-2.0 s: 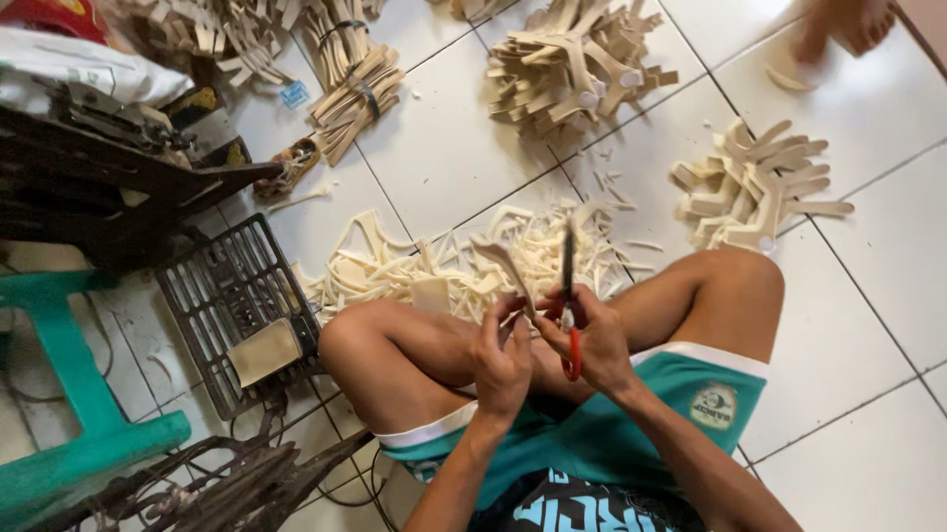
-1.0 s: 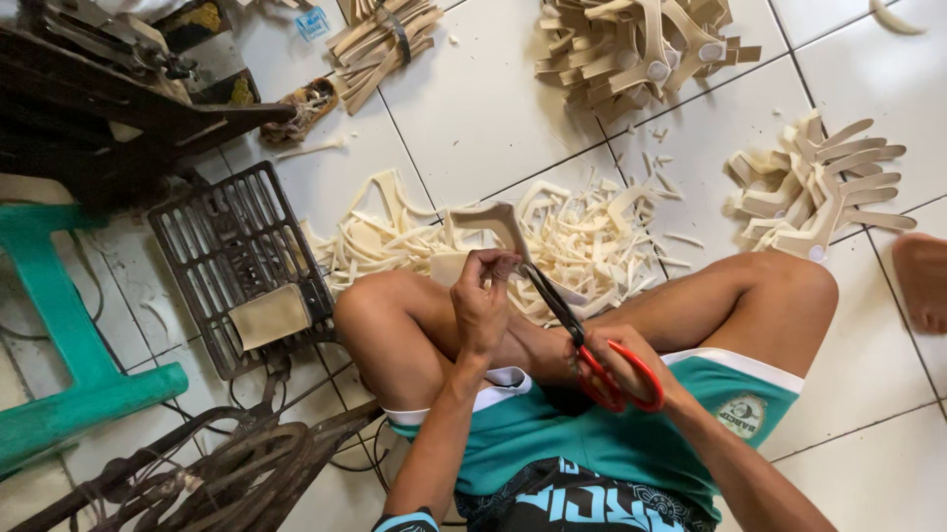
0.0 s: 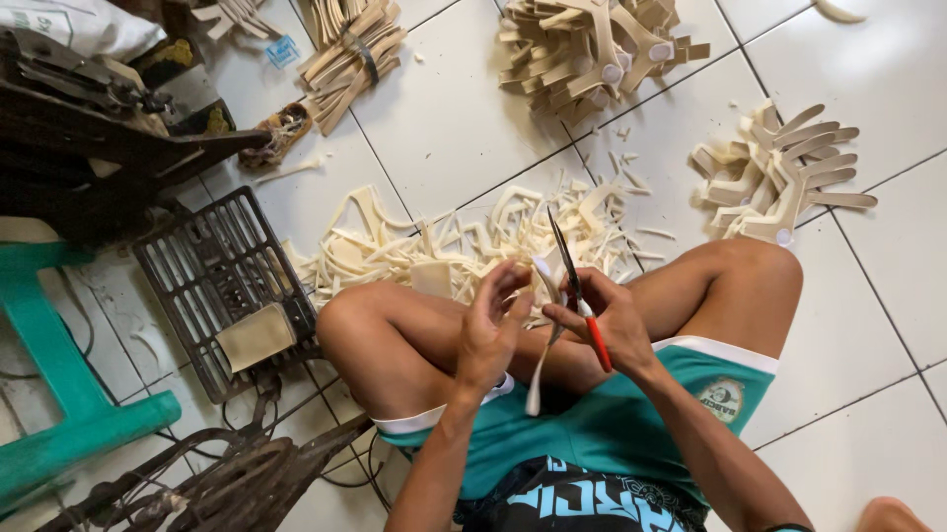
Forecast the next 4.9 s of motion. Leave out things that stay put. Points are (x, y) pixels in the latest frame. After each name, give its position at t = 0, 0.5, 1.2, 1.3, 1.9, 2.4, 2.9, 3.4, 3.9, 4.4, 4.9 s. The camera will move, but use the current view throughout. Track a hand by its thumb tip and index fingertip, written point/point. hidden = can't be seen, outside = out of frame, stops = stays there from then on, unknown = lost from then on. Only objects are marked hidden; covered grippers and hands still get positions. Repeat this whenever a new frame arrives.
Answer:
red-handled scissors: (583, 304) (593, 315) (617, 359) (616, 342) (633, 302) (591, 363) (597, 364) (602, 366) (610, 362) (604, 384) (604, 391)
beige branched sandal strap: (550, 318) (567, 359) (554, 366) (568, 361) (527, 291) (510, 285) (511, 294) (519, 309) (503, 290) (540, 280) (548, 288)
left hand: (528, 298)/(517, 270) (547, 294)/(548, 292) (531, 304)/(530, 299) (541, 303)/(542, 299) (546, 297)/(540, 280) (531, 289)/(522, 261) (533, 298)/(531, 283) (523, 300)/(534, 292) (527, 303)/(528, 287) (542, 316)/(534, 287) (546, 334)/(541, 302)
right hand: (548, 313)/(561, 291) (571, 329)/(562, 318) (623, 347)/(599, 375) (600, 358)/(586, 355) (602, 307)/(619, 289) (593, 363)/(579, 384) (592, 359)/(575, 374) (599, 360)/(585, 380) (608, 361)/(598, 382) (591, 392)/(589, 397) (590, 398)/(606, 415)

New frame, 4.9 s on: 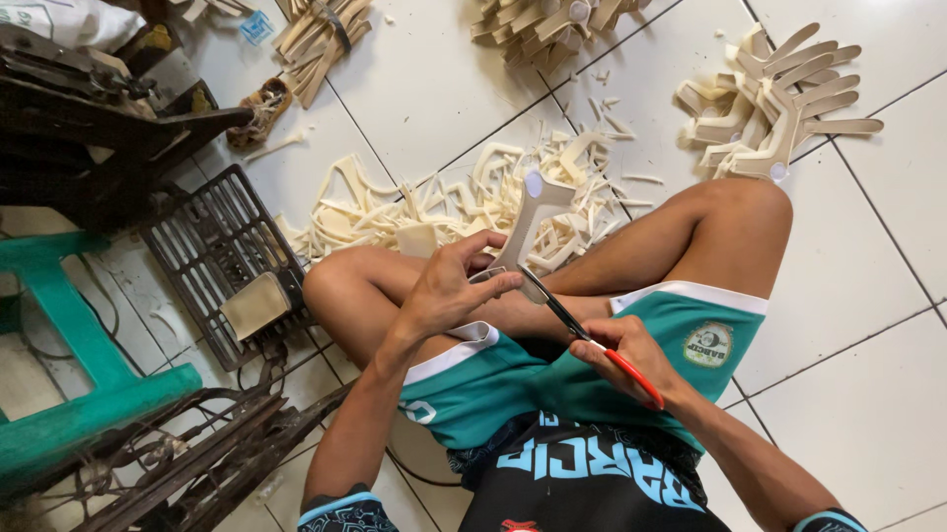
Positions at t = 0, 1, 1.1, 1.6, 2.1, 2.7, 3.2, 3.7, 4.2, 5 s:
red-handled scissors: (587, 338) (572, 316) (572, 315) (578, 323) (583, 328) (586, 332) (581, 311) (562, 289) (583, 308) (599, 318)
beige branched sandal strap: (519, 236) (529, 253) (528, 253) (540, 275) (546, 273) (536, 269) (452, 255) (580, 259) (493, 282) (480, 266)
left hand: (519, 281)/(515, 252) (533, 283)/(515, 232) (536, 286)/(519, 235) (520, 255)/(519, 233) (506, 246)/(501, 227) (489, 243)/(490, 226) (451, 226)/(442, 215) (523, 255)/(517, 247) (488, 233)/(485, 235) (524, 260)/(509, 230)
right hand: (572, 346)/(591, 362) (575, 326)/(558, 339) (574, 323)/(565, 344) (574, 329)/(572, 352) (576, 329)/(575, 359) (587, 337)/(568, 350) (573, 313)/(557, 317) (555, 293)/(551, 315) (570, 308)/(561, 313) (593, 334)/(584, 333)

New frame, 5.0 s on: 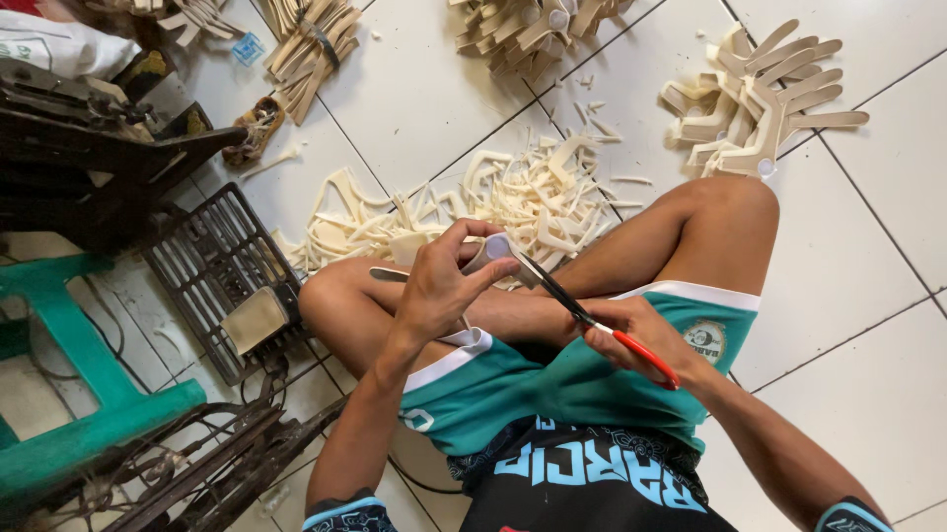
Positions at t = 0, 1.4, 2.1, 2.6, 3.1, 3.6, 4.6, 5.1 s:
red-handled scissors: (590, 321) (601, 281) (560, 272) (573, 285) (573, 250) (590, 277) (596, 305) (598, 308)
beige branched sandal strap: (471, 273) (438, 65) outside stops
beige branched sandal strap: (771, 126) (771, 126) (771, 126) (805, 116) (691, 96) (521, 176) (530, 258) (538, 262)
left hand: (511, 266)/(497, 237) (552, 126)/(574, 113) (713, 98)/(727, 90) (774, 167)/(773, 164) (671, 95)/(686, 79) (546, 164)/(539, 158) (549, 228)/(541, 208) (553, 230)/(547, 209)
right hand: (585, 337)/(577, 336) (608, 279)/(586, 301) (563, 270)/(541, 282) (562, 281)/(538, 279) (578, 241)/(553, 260) (609, 268)/(562, 281) (589, 303)/(575, 306) (596, 312)/(578, 327)

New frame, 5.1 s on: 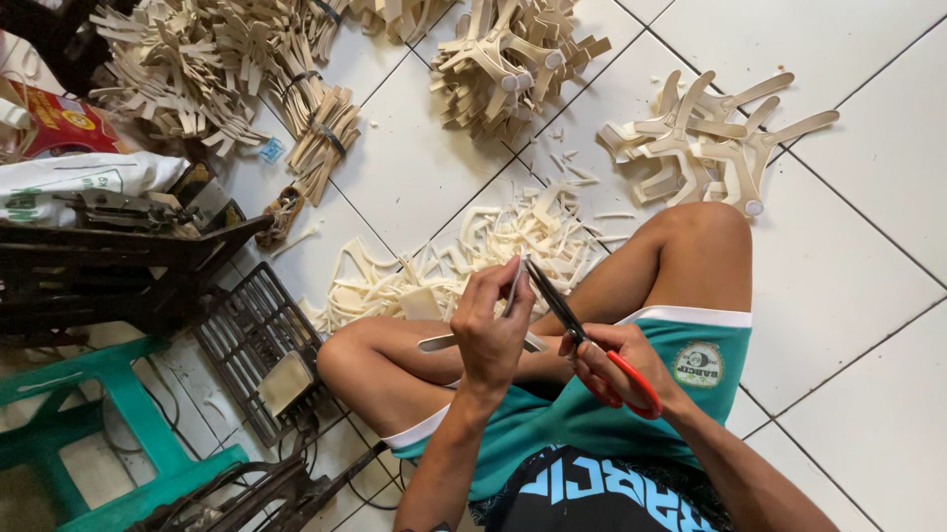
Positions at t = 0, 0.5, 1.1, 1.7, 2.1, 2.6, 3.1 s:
red-handled scissors: (583, 340) (581, 344) (590, 334) (631, 282) (637, 292) (591, 359) (602, 350)
beige branched sandal strap: (511, 303) (511, 305) (519, 304) (549, 294) (526, 278) (523, 287) (528, 288)
left hand: (523, 273)/(513, 256) (523, 278)/(515, 258) (530, 281)/(520, 265) (467, 296)/(487, 281) (515, 299)/(507, 281) (515, 301)/(514, 281) (521, 305)/(516, 290)
right hand: (580, 343)/(568, 360) (587, 343)/(567, 366) (596, 330)/(582, 358) (594, 296)/(605, 282) (604, 291)/(616, 263) (598, 356)/(585, 379) (615, 337)/(591, 364)

